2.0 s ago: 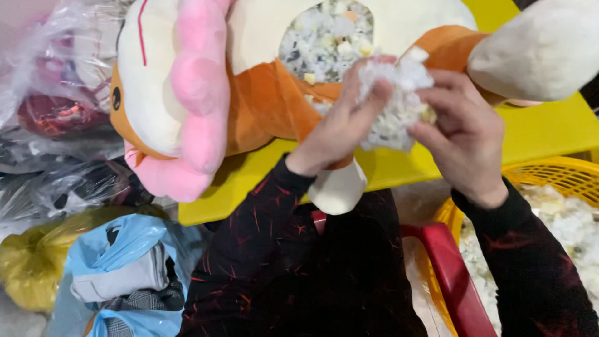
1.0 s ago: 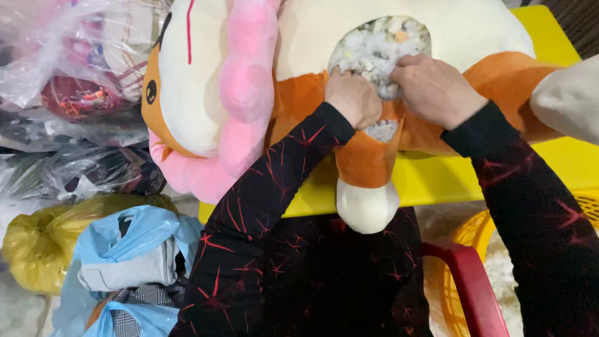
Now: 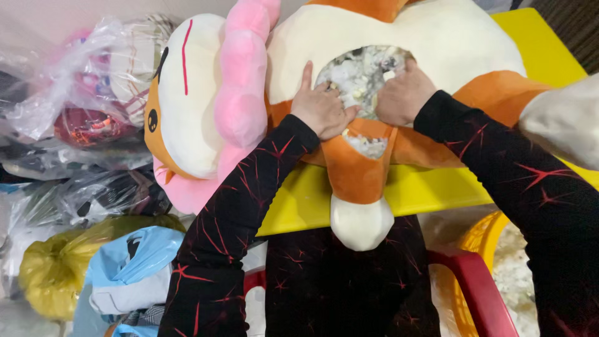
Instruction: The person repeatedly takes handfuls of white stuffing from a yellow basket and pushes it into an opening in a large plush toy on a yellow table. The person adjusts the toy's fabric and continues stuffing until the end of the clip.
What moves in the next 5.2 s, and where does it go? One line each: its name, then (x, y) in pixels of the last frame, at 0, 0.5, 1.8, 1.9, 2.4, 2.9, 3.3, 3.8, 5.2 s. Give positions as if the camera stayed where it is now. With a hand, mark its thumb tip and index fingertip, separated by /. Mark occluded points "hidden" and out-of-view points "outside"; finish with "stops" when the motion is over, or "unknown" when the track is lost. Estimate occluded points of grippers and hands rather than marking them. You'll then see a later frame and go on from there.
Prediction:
large orange and cream plush toy with pink mane: (335, 94) (344, 88) (343, 93) (342, 90) (346, 88) (344, 84) (343, 84) (349, 83) (329, 94)
left hand: (355, 109)/(336, 106) (355, 110)/(371, 79) (360, 112)/(347, 108) (360, 114)/(342, 115) (367, 95)/(372, 69) (347, 85)/(337, 74) (356, 82)/(349, 61) (378, 80)/(383, 43) (564, 292)/(586, 288)
right hand: (390, 108)/(401, 108) (405, 106)/(407, 83) (377, 116)/(419, 119) (377, 119)/(412, 120) (392, 99)/(393, 80) (385, 90)/(406, 96) (387, 90)/(406, 92) (383, 80)/(391, 46) (510, 321)/(534, 283)

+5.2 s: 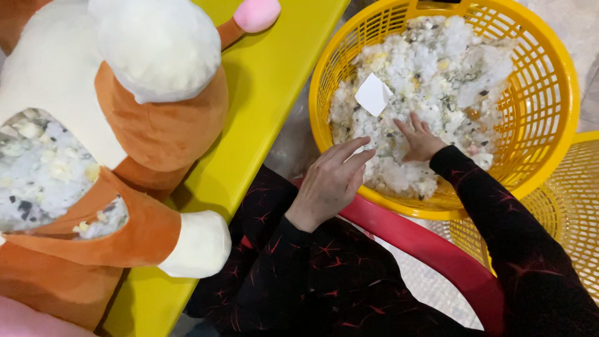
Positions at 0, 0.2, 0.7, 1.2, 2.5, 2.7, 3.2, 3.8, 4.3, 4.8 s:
large orange and cream plush toy with pink mane: (37, 201) (37, 201) (37, 201) (37, 201) outside (4, 177) outside (9, 175) outside outside
handful of white stuffing: hidden hidden (414, 125) outside outside outside outside hidden hidden hidden
left hand: (361, 167)/(370, 150) (364, 167)/(373, 151) (380, 164)/(371, 128) outside outside outside (5, 251)/outside (48, 245)/(27, 219) outside (26, 235)/(12, 204)
right hand: (403, 163)/(396, 121) (404, 154)/(390, 139) (414, 134)/(411, 118) (42, 157)/outside outside outside outside outside/(2, 169) (3, 247)/outside (40, 184)/(55, 160)

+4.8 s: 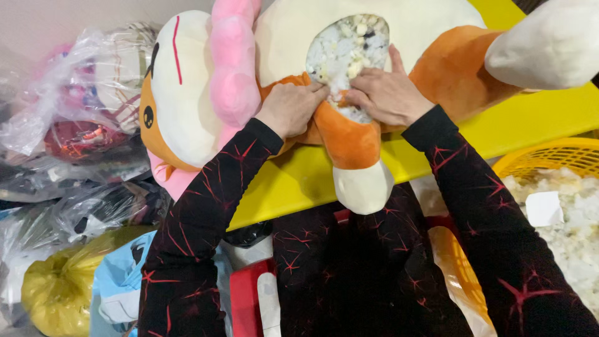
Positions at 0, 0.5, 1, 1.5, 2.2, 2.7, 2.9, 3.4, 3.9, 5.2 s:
large orange and cream plush toy with pink mane: (323, 71) (326, 75) (323, 68) (317, 78) (321, 78) (326, 72) (327, 71) (307, 76) stops
left hand: (304, 111)/(320, 90) (310, 109)/(316, 86) (305, 108)/(321, 65) (300, 114)/(327, 88) (311, 111)/(314, 104) (343, 83)/(353, 51) (336, 86)/(334, 77) (367, 91)/(381, 70) (540, 250)/(561, 242) (583, 277)/outside
right hand: (348, 92)/(353, 86) (355, 101)/(358, 103) (315, 115)/(325, 87) (336, 114)/(343, 107) (348, 106)/(372, 105) (358, 103)/(363, 62) (359, 105)/(391, 94) (497, 172)/(488, 142) (500, 287)/(501, 285) outside

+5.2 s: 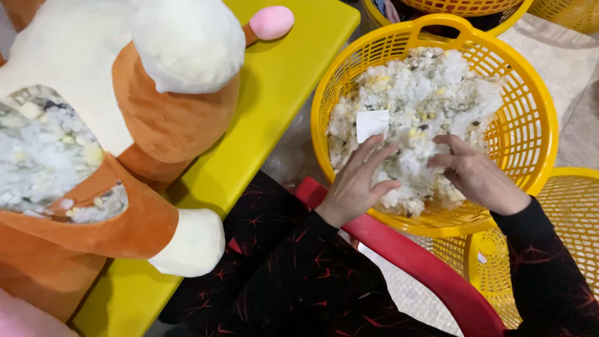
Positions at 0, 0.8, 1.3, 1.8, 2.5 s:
large orange and cream plush toy with pink mane: (23, 187) (23, 187) (23, 187) (23, 187) (14, 169)
handful of white stuffing: (417, 154) (339, 142) outside outside outside
left hand: (397, 184)/(394, 146) (352, 161)/(324, 124) outside outside (27, 217)/(9, 184)
right hand: (445, 176)/(431, 165) (360, 162)/(352, 121) outside (37, 146)/(14, 142) (142, 157)/(56, 143)

